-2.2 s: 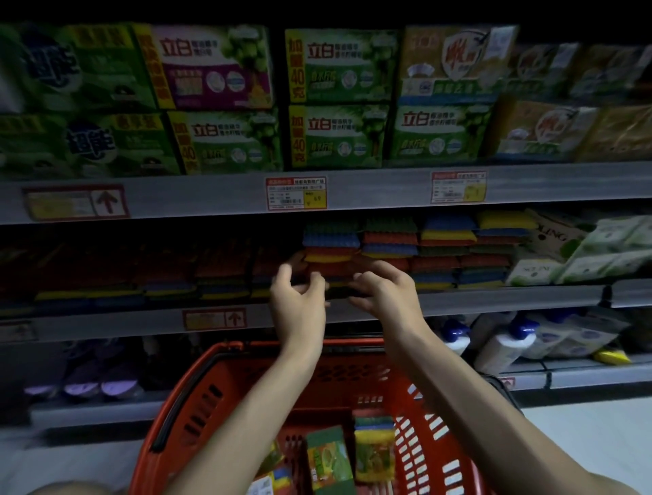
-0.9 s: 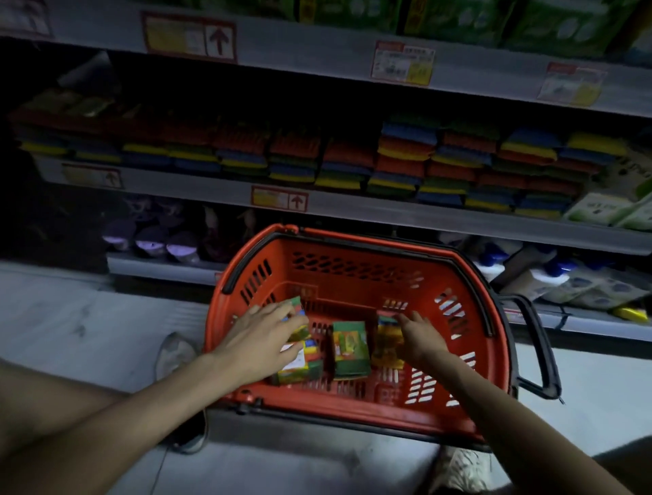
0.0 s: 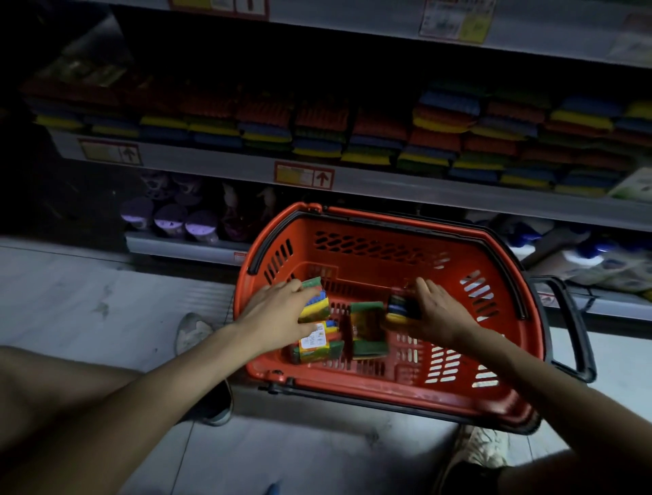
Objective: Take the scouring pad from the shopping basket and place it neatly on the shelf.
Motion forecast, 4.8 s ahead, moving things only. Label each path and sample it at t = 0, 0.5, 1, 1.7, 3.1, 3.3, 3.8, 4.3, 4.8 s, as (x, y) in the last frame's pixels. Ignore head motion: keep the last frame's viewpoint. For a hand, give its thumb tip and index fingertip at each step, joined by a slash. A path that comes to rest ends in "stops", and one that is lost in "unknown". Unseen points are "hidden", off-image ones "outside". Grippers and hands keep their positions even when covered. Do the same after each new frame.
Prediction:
green-faced multicolour scouring pad pack: (318, 342) (318, 342) (319, 341) (318, 347) (366, 248) (379, 273) (373, 254) (329, 165) (373, 164)
green-faced multicolour scouring pad pack: (368, 330) (368, 330) (368, 330) (367, 333) (444, 254) (455, 255) (461, 249) (450, 273) (432, 284)
yellow, blue, green and red scouring pad pack: (403, 312) (399, 317) (441, 333) (484, 288) stops
left hand: (320, 321)/(322, 281) (357, 346)/(358, 290) (325, 349)/(327, 317) (335, 347)/(336, 319) (365, 206)/(367, 216) (382, 238)/(381, 215) (381, 235)/(379, 182) (340, 154)/(304, 145) (384, 160)/(355, 176)
right hand: (387, 325)/(410, 294) (392, 340)/(400, 295) (413, 345)/(418, 316) (367, 341)/(372, 296) (443, 191)/(439, 192) (444, 198)/(443, 183) (444, 201)/(448, 181) (448, 205)/(433, 182) (416, 213)/(425, 159)

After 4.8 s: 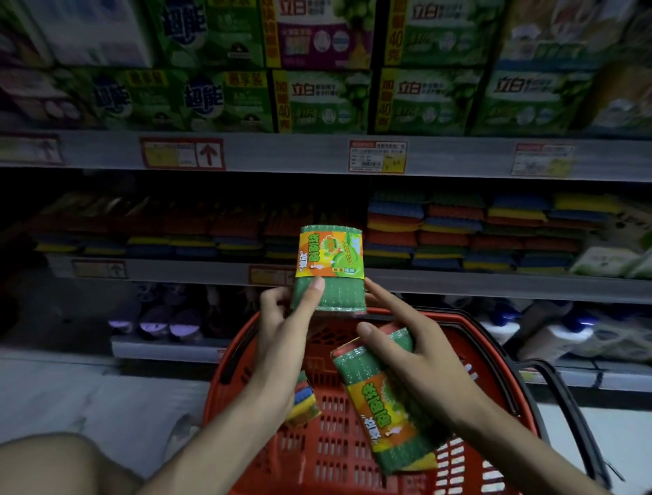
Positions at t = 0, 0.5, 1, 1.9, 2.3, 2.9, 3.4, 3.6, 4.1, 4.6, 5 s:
green-faced multicolour scouring pad pack: (330, 269) (308, 255) (322, 227) (334, 207) (339, 217) (341, 212) stops
green-faced multicolour scouring pad pack: (387, 400) (357, 399) (357, 389) (359, 314) (359, 313) (363, 314) (389, 320) (392, 325) (392, 329) (398, 330) (396, 321)
left hand: (325, 279)/(308, 288) (292, 281)/(292, 282) (304, 251)/(289, 253) (303, 260)/(298, 222) (309, 255)/(299, 225) (318, 235)/(315, 225) (316, 237)/(311, 238) (317, 239)/(314, 239) (309, 237)/(309, 231) (310, 236)/(308, 234) (337, 247)/(334, 235)
right hand: (361, 327)/(365, 274) (333, 326)/(341, 276) (333, 314)/(349, 254) (352, 256)/(366, 217) (347, 253)/(366, 222) (345, 249)/(367, 219) (383, 255)/(389, 245) (386, 260)/(390, 251) (386, 264)/(391, 255) (392, 265)/(395, 257) (391, 257)/(392, 254)

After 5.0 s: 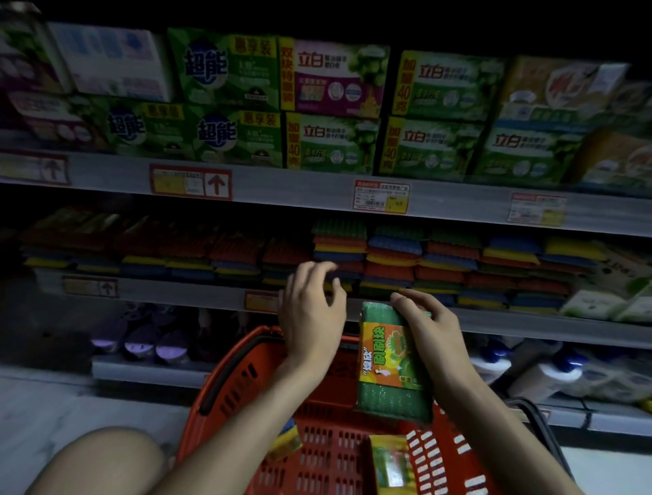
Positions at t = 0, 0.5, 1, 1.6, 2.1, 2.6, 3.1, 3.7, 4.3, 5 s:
green-faced multicolour scouring pad pack: (394, 360) (395, 358) (396, 363) (362, 348) (266, 300) (235, 285) (247, 258) (277, 245) (283, 242) (285, 238)
left hand: (336, 280)/(334, 267) (337, 294)/(331, 272) (337, 295)/(330, 272) (364, 385)/(339, 332) (254, 331)/(245, 310) (218, 302)/(210, 295) (210, 292)/(205, 285) (246, 286)/(244, 257) (252, 265)/(246, 248) (261, 266)/(253, 270)
right hand: (391, 295)/(391, 290) (392, 292)/(392, 289) (392, 295)/(393, 292) (401, 286)/(376, 306) (310, 358)/(309, 332) (244, 356)/(255, 307) (248, 336)/(263, 289) (276, 300)/(293, 255) (287, 282)/(307, 245) (301, 268)/(305, 275)

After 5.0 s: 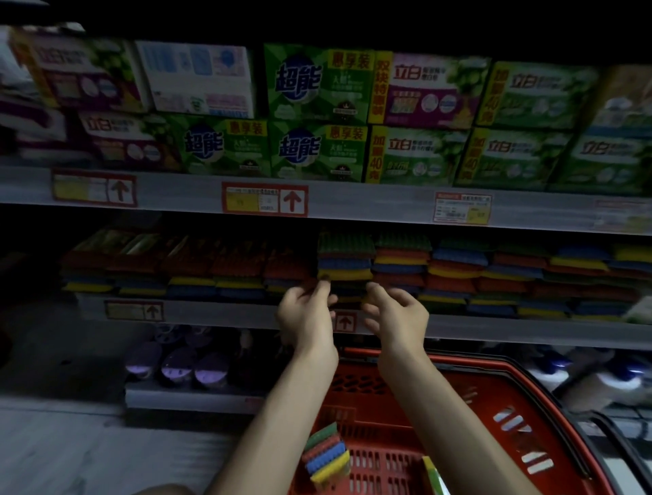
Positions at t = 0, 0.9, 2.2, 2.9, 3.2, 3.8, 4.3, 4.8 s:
left hand: (323, 283)/(319, 287) (318, 280)/(319, 288) (334, 279)/(331, 286) (337, 285)/(336, 292) (335, 290)/(325, 275) (328, 289)/(306, 270) (337, 314)/(332, 293) (373, 404)/(378, 380)
right hand: (369, 284)/(374, 291) (364, 281)/(368, 286) (400, 282)/(405, 288) (400, 290)/(404, 296) (387, 293)/(384, 283) (367, 292)/(377, 268) (386, 319)/(389, 294) (426, 422)/(420, 376)

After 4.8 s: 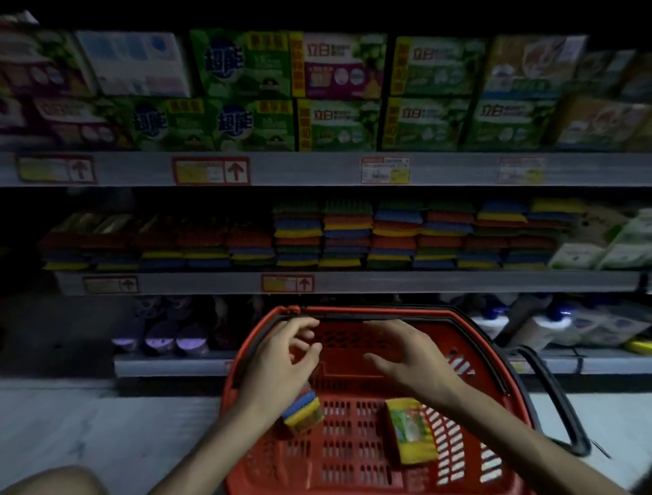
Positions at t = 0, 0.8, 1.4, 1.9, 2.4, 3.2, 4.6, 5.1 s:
yellow, blue, red and green scouring pad pack: (302, 410) (304, 399) (314, 403) (323, 389) (326, 329) (280, 306) (255, 295) (241, 285)
yellow, blue, green and red scouring pad pack: (411, 430) (410, 429) (408, 431) (406, 396) (422, 354) (360, 327) (337, 381) (298, 424)
left hand: (318, 343)/(321, 323) (303, 428)/(320, 396) (303, 423)/(317, 372) (335, 422)/(319, 364) (343, 376)/(307, 302) (291, 346)/(249, 294) (231, 302)/(213, 299) (209, 292)/(203, 293)
right hand: (363, 354)/(362, 320) (392, 428)/(399, 396) (388, 440)/(401, 392) (378, 387)/(396, 352) (404, 346)/(394, 306) (337, 296)/(334, 274) (309, 340)/(304, 291) (244, 370)/(249, 310)

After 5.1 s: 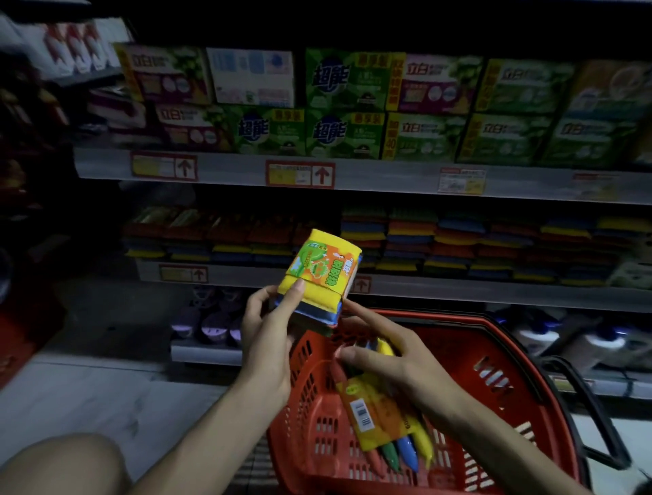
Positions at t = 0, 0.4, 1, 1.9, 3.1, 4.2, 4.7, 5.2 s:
yellow, blue, red and green scouring pad pack: (319, 280) (287, 259) (289, 237) (304, 224) (316, 219) stops
yellow, blue, green and red scouring pad pack: (382, 410) (347, 394) (315, 350) (323, 318) (346, 310) (428, 338) (432, 336) (433, 335)
left hand: (302, 283)/(289, 284) (275, 268)/(263, 273) (277, 243)/(263, 248) (281, 258)/(277, 234) (295, 238)/(284, 232) (312, 248)/(318, 253) (311, 245)/(308, 247) (310, 244)/(312, 247)
right hand: (343, 355)/(341, 301) (307, 343)/(311, 290) (288, 303)/(304, 258) (302, 274)/(322, 231) (317, 263)/(344, 231) (390, 303)/(399, 283) (397, 297)/(404, 280) (397, 295)/(405, 278)

